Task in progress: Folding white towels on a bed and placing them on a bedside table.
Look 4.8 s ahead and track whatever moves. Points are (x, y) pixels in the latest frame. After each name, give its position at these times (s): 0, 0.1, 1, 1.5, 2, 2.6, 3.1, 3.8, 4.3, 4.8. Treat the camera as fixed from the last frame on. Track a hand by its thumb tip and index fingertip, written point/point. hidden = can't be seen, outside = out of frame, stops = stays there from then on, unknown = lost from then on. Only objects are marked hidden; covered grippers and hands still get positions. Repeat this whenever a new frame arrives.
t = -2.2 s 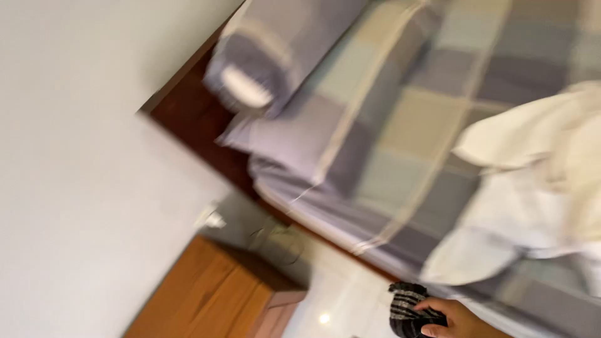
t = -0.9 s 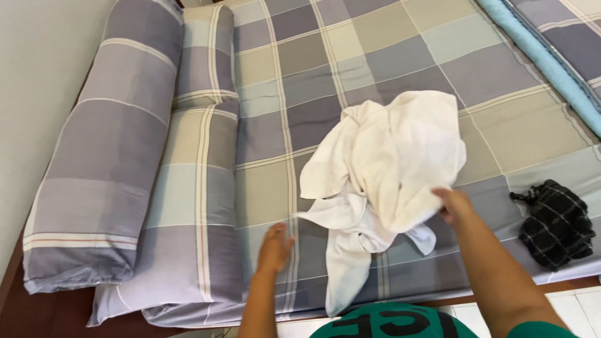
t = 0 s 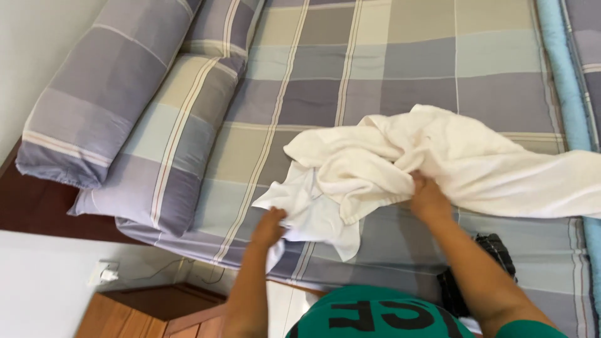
white towel: (432, 164) (437, 169) (452, 206) (401, 111) (408, 126) (397, 160) (357, 145) (348, 150) (357, 143) (309, 176)
bluish-white shirt: (305, 214) (304, 218) (357, 186) stops
left hand: (284, 230)/(285, 215) (270, 225)/(271, 212) (419, 178)/(420, 178) (322, 25)/(317, 23) (296, 127)/(292, 135) (260, 168)/(253, 173) (379, 179)/(380, 154) (423, 178)/(443, 167) (400, 169)/(414, 157) (382, 209)/(398, 205)
right hand: (406, 197)/(420, 168) (416, 198)/(419, 181) (556, 215)/(576, 202) (572, 50)/(594, 48) (512, 183)/(534, 163) (527, 168)/(541, 160) (398, 245)/(403, 236) (458, 188)/(471, 186) (487, 160)/(490, 150) (405, 198)/(405, 186)

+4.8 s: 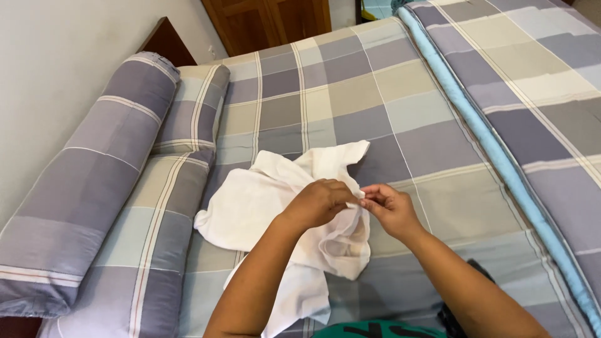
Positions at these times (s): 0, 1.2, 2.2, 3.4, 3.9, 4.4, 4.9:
black plaid cloth: (470, 296) (520, 321) (482, 293) stops
white towel: (286, 202) (287, 214) (221, 245) (308, 160) (353, 164) (363, 196) (329, 103)
left hand: (347, 210)/(357, 203) (349, 206)/(347, 201) (76, 151)/(78, 143) (75, 133)/(74, 125) (68, 147)/(80, 144) (224, 132)/(222, 126) (87, 119)/(85, 108)
right hand: (363, 203)/(361, 194) (442, 284)/(450, 259) (306, 302)/(299, 265) (518, 123)/(523, 127) (526, 102)/(520, 109) (483, 83)/(477, 85) unknown

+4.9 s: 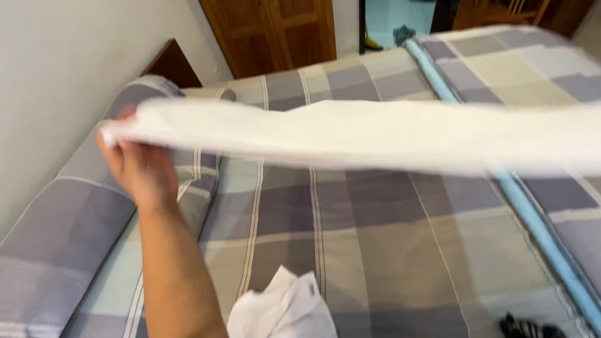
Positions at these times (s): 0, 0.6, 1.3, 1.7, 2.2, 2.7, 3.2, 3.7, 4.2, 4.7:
white towel: (366, 133) (364, 213) (402, 215) (401, 208) (391, 204) (381, 200) (363, 246) (356, 276) (362, 270) (357, 254)
left hand: (130, 140)/(127, 128) (247, 292)/(240, 293) (350, 274)/(351, 269) (321, 181)/(319, 172) (269, 157)/(259, 144) (321, 223)/(323, 202) outside/(292, 308) outside outside (203, 300)/(194, 288)

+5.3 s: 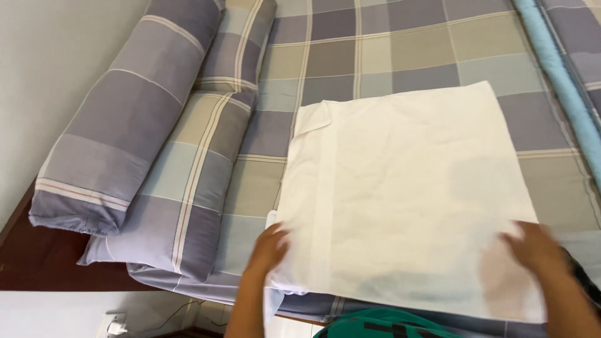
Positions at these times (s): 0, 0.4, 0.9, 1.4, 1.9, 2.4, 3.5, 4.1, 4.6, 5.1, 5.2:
white towel: (399, 192) (397, 190) (399, 170) (405, 173) (409, 185) (409, 185) (409, 185) (381, 200) (376, 207) (383, 181) (382, 176)
left hand: (286, 243)/(287, 231) (351, 217)/(352, 198) (310, 133)/(300, 124) (319, 118)/(310, 118) (335, 115)/(324, 105) (341, 161)/(329, 147) (269, 265)/(256, 244) (254, 268)/(250, 263) (227, 259)/(229, 254) (249, 209)/(247, 198) (256, 189)/(255, 183)
right hand: (506, 239)/(521, 230) (362, 242)/(360, 217) (513, 124)/(543, 114) (510, 102)/(520, 91) (461, 97)/(466, 91) (439, 140)/(451, 126) (438, 269)/(443, 251) (489, 308)/(512, 285) unknown

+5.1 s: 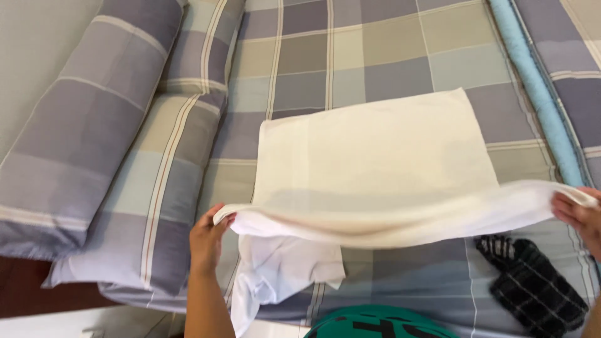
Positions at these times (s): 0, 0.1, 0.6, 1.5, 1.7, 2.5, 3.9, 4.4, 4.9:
white towel: (376, 178) (374, 173) (388, 162) (386, 130) (386, 130) (372, 164) (402, 170) (413, 150) (401, 169)
left hand: (223, 222)/(221, 209) (231, 197)/(230, 190) (264, 134)/(266, 136) (358, 162)/(354, 141) (305, 148)/(293, 134) (271, 212)/(258, 210) (288, 163)/(285, 164) (309, 190)/(309, 186) (302, 191)/(299, 183)
right hand: (570, 197)/(571, 185) (564, 173)/(559, 172) (519, 98)/(524, 110) (374, 160)/(373, 139) (449, 124)/(457, 104) (479, 191)/(502, 193) (517, 168)/(532, 163) (451, 192)/(454, 172) (375, 253)/(364, 234)

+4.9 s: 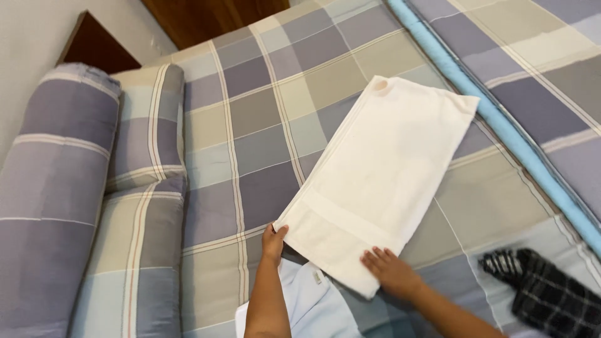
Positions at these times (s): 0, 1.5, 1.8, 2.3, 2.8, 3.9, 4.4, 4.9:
white towel: (380, 178) (404, 212) (405, 205) (404, 209) (389, 215) (392, 243) (383, 242) (389, 237)
left hand: (286, 226)/(281, 219) (354, 176)/(349, 169) (353, 163)/(341, 150) (341, 220)/(326, 197) (332, 268)/(342, 242) (337, 229)/(333, 211) (353, 244)/(349, 221) (342, 242)/(329, 227)
right hand: (378, 275)/(361, 256) (458, 183)/(458, 185) (454, 166)/(470, 152) (435, 218)/(454, 197) (458, 270)/(444, 249) (449, 215)/(456, 207) (384, 243)/(391, 219) (434, 227)/(458, 208)

